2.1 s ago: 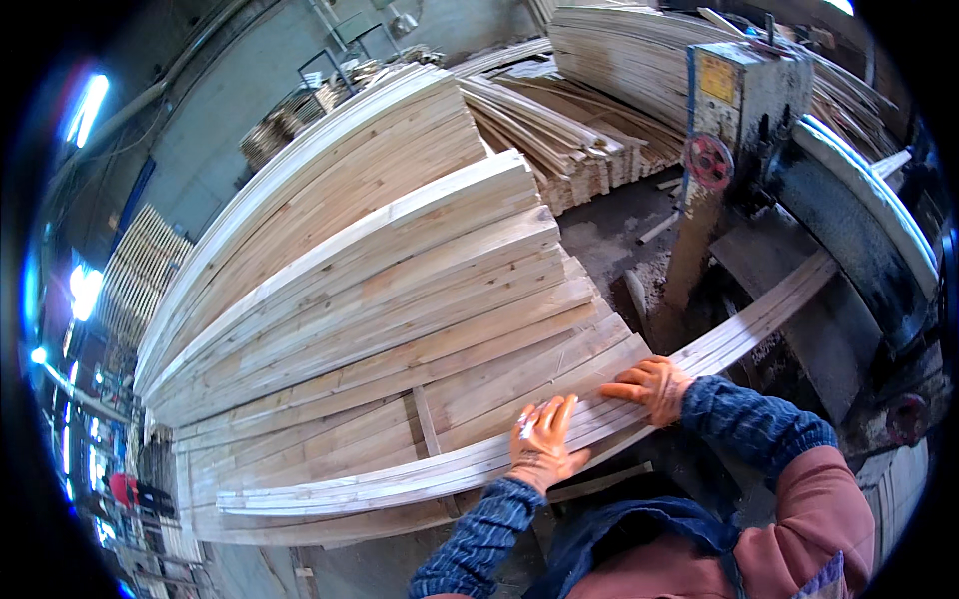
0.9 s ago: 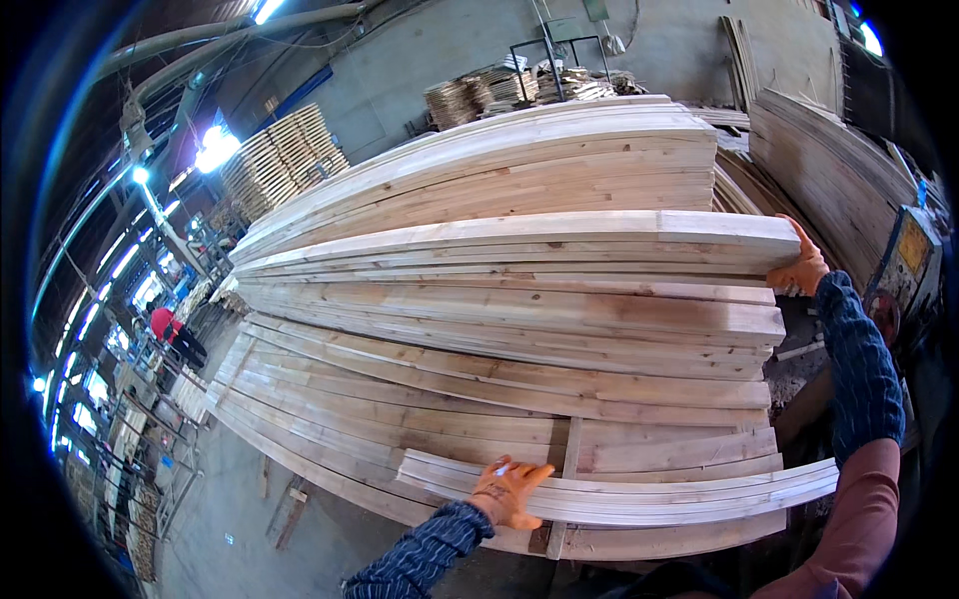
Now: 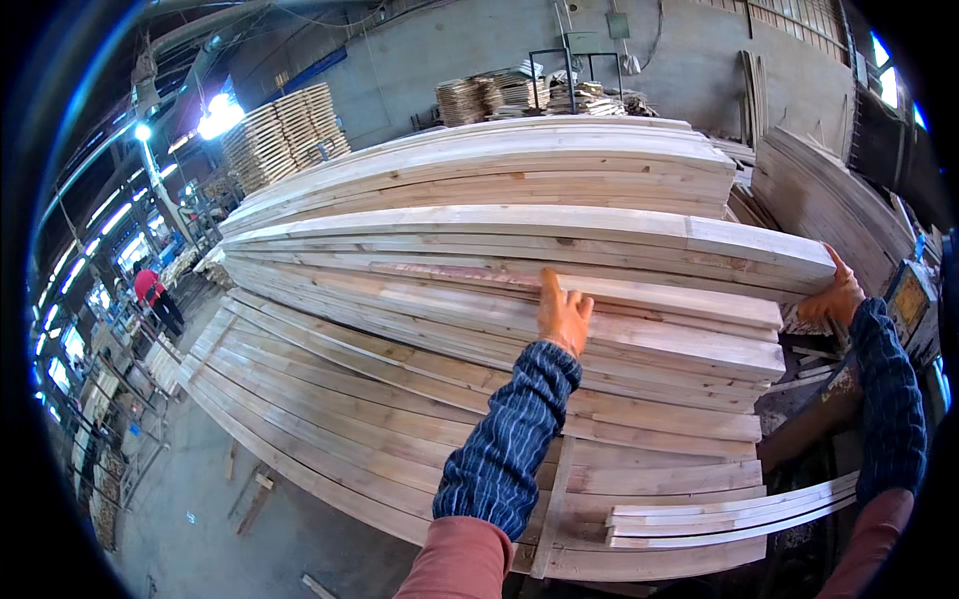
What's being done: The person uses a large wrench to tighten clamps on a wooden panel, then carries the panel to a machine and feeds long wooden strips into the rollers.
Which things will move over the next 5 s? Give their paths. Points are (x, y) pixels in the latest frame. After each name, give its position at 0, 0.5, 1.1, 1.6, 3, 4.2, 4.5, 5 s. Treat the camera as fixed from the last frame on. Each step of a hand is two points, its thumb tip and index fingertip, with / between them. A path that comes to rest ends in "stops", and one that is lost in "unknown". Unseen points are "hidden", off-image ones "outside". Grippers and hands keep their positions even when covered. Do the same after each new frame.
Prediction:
bundle of pale wooden strips: (539, 240) (431, 389) (385, 450) (600, 530) (697, 556) (693, 545) (732, 539) (859, 483)
left hand: (537, 271)/(552, 279) (456, 389)/(494, 375) (539, 566)/(540, 540) (435, 493)/(463, 453) (593, 570)/(611, 517) (601, 567)/(622, 513) (552, 562)/(567, 508) (625, 477)/(625, 444)
right hand: (810, 288)/(808, 252) (759, 384)/(744, 369) (588, 568)/(571, 508) (717, 582)/(694, 546) (789, 548)/(798, 501) (728, 556)/(723, 515) (755, 541)/(757, 496) (766, 349)/(779, 342)

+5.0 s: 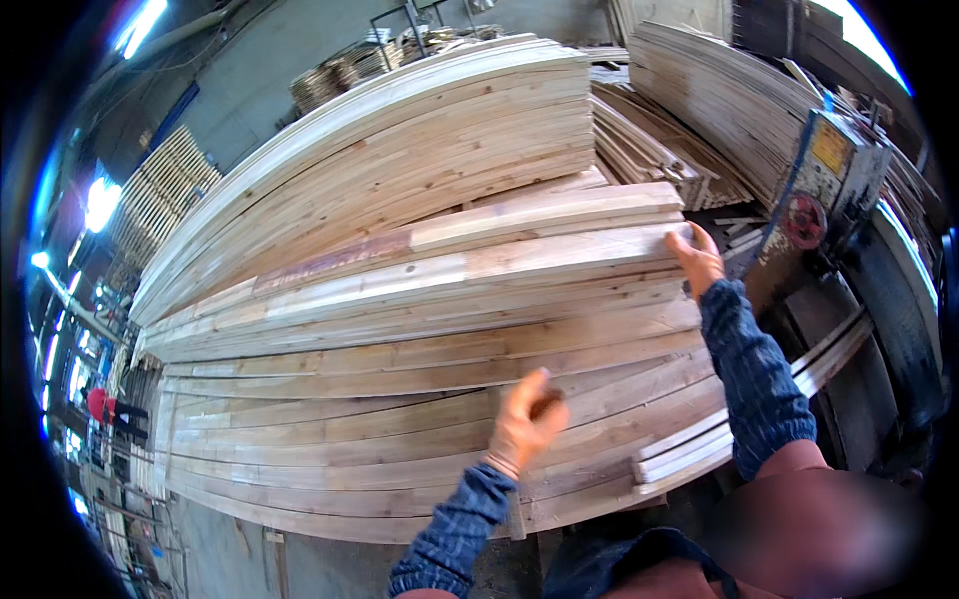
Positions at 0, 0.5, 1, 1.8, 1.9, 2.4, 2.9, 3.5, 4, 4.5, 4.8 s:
bundle of pale wooden strips: (427, 279) (392, 288) (402, 315) (332, 468) (301, 466) (321, 467) (457, 466) (686, 444) (674, 467) (632, 470) (637, 474)
left hand: (563, 410)/(550, 376) (392, 289)/(417, 313) (383, 299)/(411, 304) (415, 493)/(447, 455) (440, 504)/(466, 466) (597, 488)/(599, 467) (405, 476)/(408, 423) (522, 502)/(522, 450) (640, 492)/(636, 435) (584, 501)/(574, 447) (599, 498)/(592, 437)
right hand: (673, 231)/(686, 220) (679, 242)/(683, 239) (675, 260)/(679, 255) (459, 440)/(449, 407) (395, 482)/(388, 425) (505, 502)/(460, 449) (747, 460)/(720, 432) (762, 431)/(750, 389) (733, 454)/(703, 414) (751, 435)/(736, 390) (681, 445)/(667, 405)

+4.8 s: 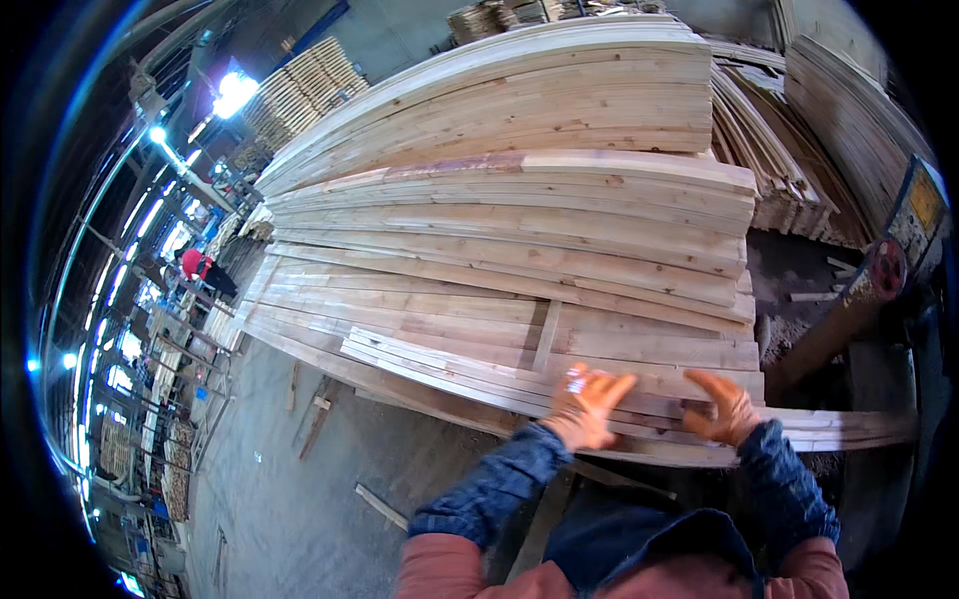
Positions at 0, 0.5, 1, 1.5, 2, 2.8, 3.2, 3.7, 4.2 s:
bundle of pale wooden strips: (637, 410) (671, 415) (720, 419) (745, 431) (745, 431) hidden hidden hidden hidden
bundle of knotty wooden strips: (502, 270) (502, 270) (502, 270) (502, 243) (513, 309) (390, 245) (409, 267) (401, 288) (390, 291)
left hand: (605, 435)/(622, 374) (531, 420)/(533, 365) (654, 441)/(665, 383) (575, 392)/(566, 355) (517, 322)/(487, 327) (471, 285)/(441, 298) (480, 302)/(473, 329) (512, 324)/(516, 329) (520, 336)/(528, 338)
right hand: (694, 419)/(696, 373) (702, 307)/(735, 278) (697, 319)/(706, 275) (750, 288)/(750, 287) (758, 272)/(778, 260) (690, 305)/(689, 262) (669, 362)/(673, 325) (552, 350)/(550, 314) (559, 371)/(559, 322)

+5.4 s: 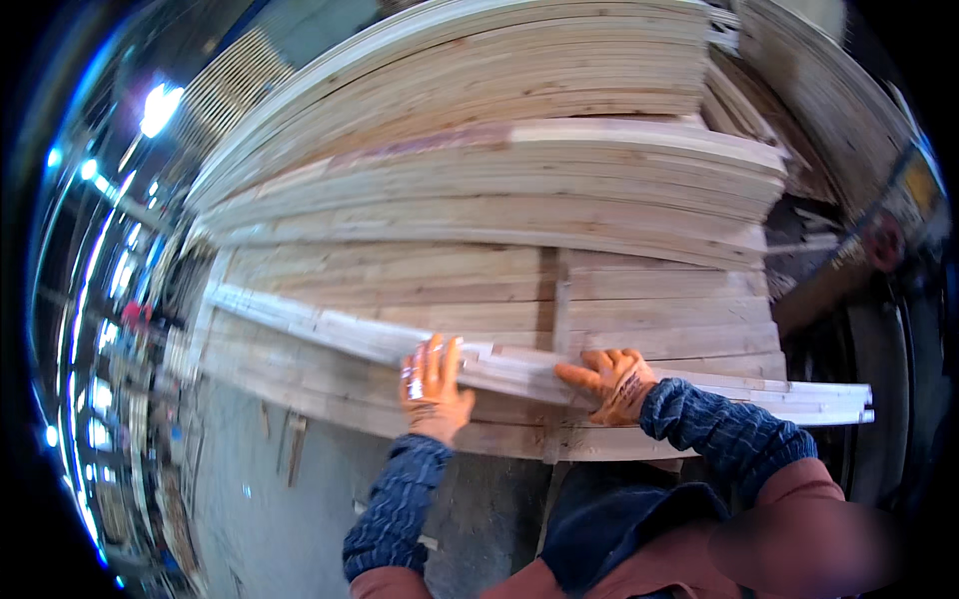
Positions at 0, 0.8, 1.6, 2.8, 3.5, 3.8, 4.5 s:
bundle of knotty wooden strips: (509, 370) (729, 405) (671, 402) (652, 388) (739, 405) (752, 417) (750, 437)
bundle of wooden strips with a purplish patch: (494, 142) (494, 142) (494, 142) (494, 142) (494, 142) (488, 154) (494, 173)
left hand: (470, 394)/(454, 339) (530, 399)/(537, 360) (645, 431)/(659, 370) (665, 429)/(670, 359) (637, 441)/(642, 385) (705, 447)/(712, 391) (543, 208)/(545, 214)
right hand: (597, 416)/(564, 365) (782, 425)/(785, 385) (811, 423)/(809, 372) (753, 412)/(742, 362) (783, 315)/(799, 254) (743, 212)/(772, 158) (778, 207)/(772, 185)

